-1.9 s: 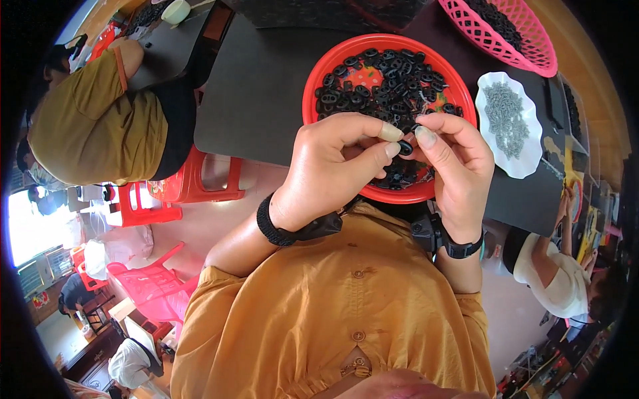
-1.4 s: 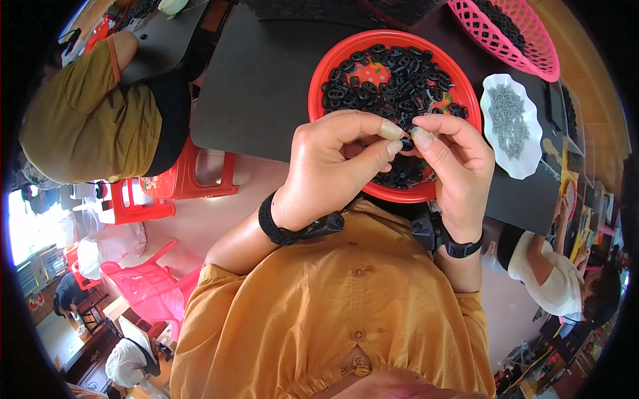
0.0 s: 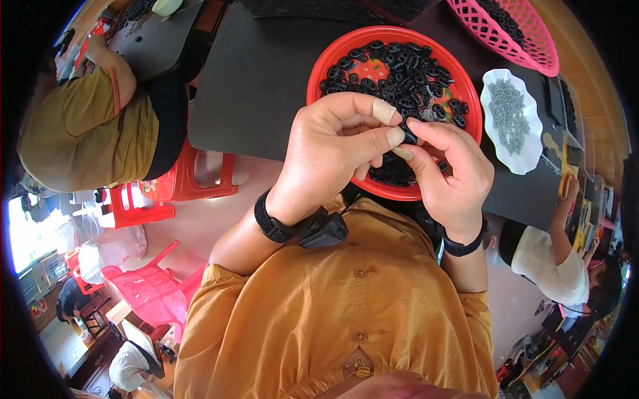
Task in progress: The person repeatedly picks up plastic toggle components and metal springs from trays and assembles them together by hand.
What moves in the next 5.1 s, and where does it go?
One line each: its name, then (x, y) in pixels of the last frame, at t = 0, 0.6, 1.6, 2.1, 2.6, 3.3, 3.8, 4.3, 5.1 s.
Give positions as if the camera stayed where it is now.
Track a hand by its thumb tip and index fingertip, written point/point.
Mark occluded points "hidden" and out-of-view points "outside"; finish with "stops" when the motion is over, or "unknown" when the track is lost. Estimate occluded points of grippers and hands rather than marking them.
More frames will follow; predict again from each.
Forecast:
left hand: (397, 131)/(396, 118) (400, 124)/(403, 103) (400, 130)/(404, 115) (362, 90)/(362, 76) (378, 73)/(381, 68) (359, 54)/(363, 53) (358, 70)/(358, 63) (352, 76)/(353, 69) (375, 110)/(381, 98)
right hand: (409, 145)/(417, 125) (526, 40)/(528, 24) (449, 81)/(448, 80) (442, 76)/(443, 74) (438, 73)/(436, 72) (451, 70)/(449, 68) (452, 69)/(450, 69) (455, 76)/(453, 76) (459, 72)/(451, 68)

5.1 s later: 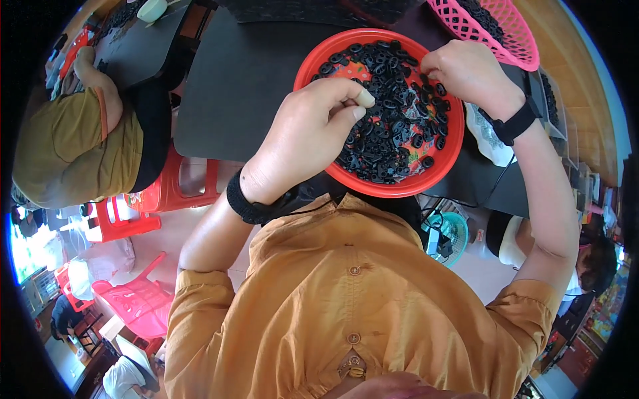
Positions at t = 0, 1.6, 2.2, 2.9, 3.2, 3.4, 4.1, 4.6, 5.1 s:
black toggle insert with spring: hidden (393, 130) (387, 126) (435, 104) (427, 121) (418, 127) (402, 121) (413, 116) (410, 126)
black oval toggle housing: hidden hidden hidden (371, 115) (373, 120) (389, 125) (398, 136) (396, 134) (394, 132)
left hand: (358, 111)/(363, 99) (382, 126)/(385, 104) (375, 120)/(373, 105) (369, 118)/(378, 101) (368, 128)/(376, 112) (383, 130)/(386, 120) (389, 132)/(391, 119) (368, 121)/(372, 106) (382, 125)/(387, 110)
right hand: (440, 71)/(432, 67) (407, 115)/(399, 114) (402, 120)/(401, 111) (447, 108)/(441, 94) (438, 124)/(430, 109) (431, 131)/(421, 114) (411, 128)/(411, 119) (419, 127)/(417, 114) (421, 131)/(414, 116)

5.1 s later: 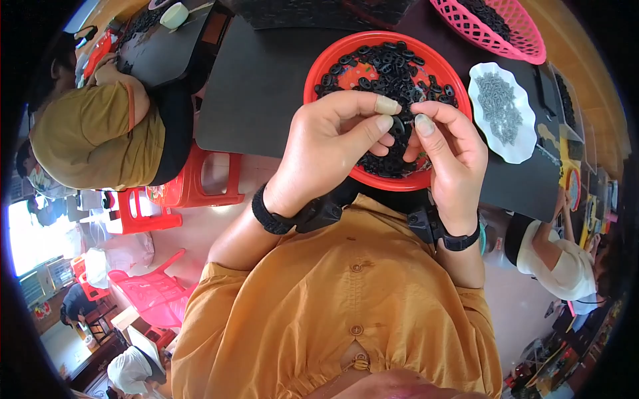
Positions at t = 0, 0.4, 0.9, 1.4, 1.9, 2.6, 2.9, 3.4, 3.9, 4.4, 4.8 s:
black toggle insert with spring: (412, 120) (406, 120) (394, 111) (403, 122) (401, 125) (397, 132) (397, 133) (393, 135) hidden hidden hidden
black oval toggle housing: (396, 126) (402, 132) (399, 132) (397, 132) (398, 141) (397, 144) (396, 145) (392, 146) (389, 142) stops
left hand: (385, 119)/(390, 105) (389, 127)/(394, 113) (397, 144)/(404, 134) (383, 130)/(389, 114) (382, 136)/(386, 122) (381, 142)/(384, 126) unknown
right hand: (422, 124)/(416, 110) (416, 128)/(411, 111) (404, 118)/(405, 100) (420, 126)/(411, 109) (416, 124)/(407, 110) (411, 125)/(400, 118) (409, 126)/(398, 120) (406, 126)/(395, 120) (398, 127)/(387, 121) (400, 129)/(388, 121) (397, 132)/(387, 123)

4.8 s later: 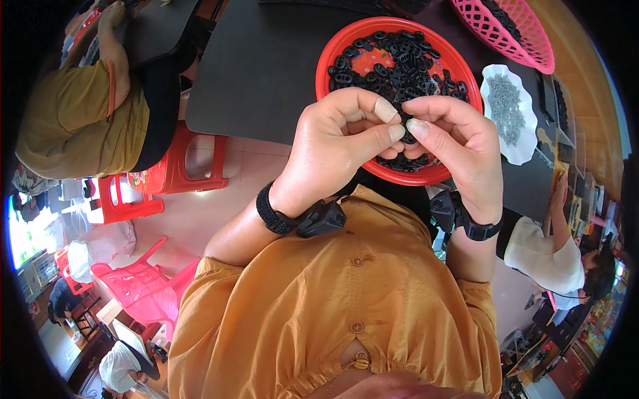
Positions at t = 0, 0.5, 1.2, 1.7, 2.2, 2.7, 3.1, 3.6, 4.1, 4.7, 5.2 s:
left hand: (396, 128)/(393, 115) (402, 123)/(394, 112) (406, 125)/(401, 110) (403, 119)/(403, 103) (400, 136)/(402, 117) (402, 113)/(398, 90) (374, 93)/(369, 77) (370, 93)/(368, 76) (371, 94)/(370, 77) (388, 101)/(388, 87) (420, 126)/(418, 110)
right hand: (418, 125)/(408, 114) (408, 140)/(413, 107) (414, 142)/(422, 115) (536, 39)/(536, 29) (457, 79)/(454, 71) (424, 110)/(423, 110) (412, 82)/(406, 78) (417, 83)/(411, 83) (407, 84)/(410, 80) (434, 110)/(419, 100) (443, 126)/(437, 109)

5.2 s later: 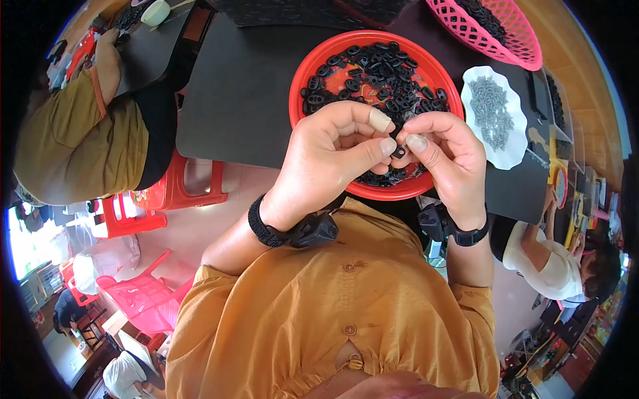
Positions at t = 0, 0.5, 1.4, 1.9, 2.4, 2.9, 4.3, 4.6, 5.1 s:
black toggle insert with spring: (399, 151) (399, 153) (395, 147) (401, 150) (407, 152) (416, 146) (443, 137) (414, 142) (415, 133)
black oval toggle housing: hidden hidden hidden hidden hidden hidden (409, 139) (398, 141) (393, 145)
left hand: (389, 142)/(388, 125) (392, 146)/(389, 130) (386, 135)/(377, 126) (390, 136)/(390, 126) (391, 147)/(390, 144) (394, 132)/(391, 121) (406, 148)/(407, 130) (403, 152)/(406, 134) (376, 146)/(388, 124)
right hand: (415, 139)/(407, 122) (412, 140)/(407, 131) (410, 142)/(404, 135) (415, 142)/(415, 127) (403, 163)/(403, 144) (424, 154)/(424, 136) (444, 143)/(441, 125) (418, 145)/(418, 130) (420, 139)/(417, 125)

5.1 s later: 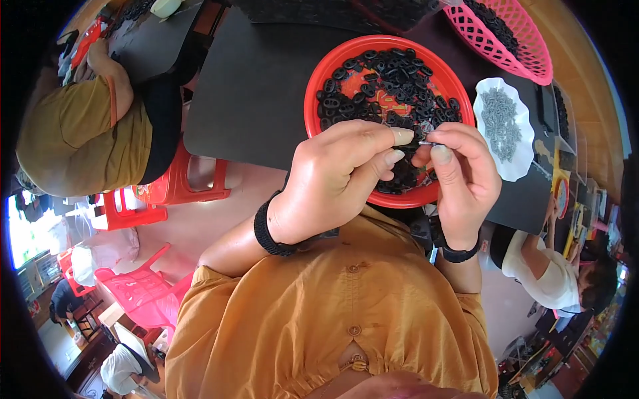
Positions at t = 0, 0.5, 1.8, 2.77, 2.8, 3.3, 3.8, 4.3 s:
black toggle insert with spring: (431, 144) (417, 152) (407, 148) hidden hidden hidden hidden hidden
black oval toggle housing: (408, 153) (403, 158) (403, 162) (401, 146) (400, 145) (392, 142) (406, 154) (437, 159)
left hand: (391, 154)/(405, 133) (388, 158)/(394, 144) (389, 160)/(390, 144) (385, 145)/(383, 131) (384, 143)/(382, 129) (379, 137)/(369, 123) (395, 141)/(385, 131) (403, 143)/(404, 134)
right hand: (435, 149)/(433, 136) (428, 156)/(423, 138) (420, 149)/(412, 133) (402, 160)/(402, 130) (400, 161)/(402, 128) (393, 156)/(398, 131) (406, 164)/(417, 142) (447, 171)/(452, 157)

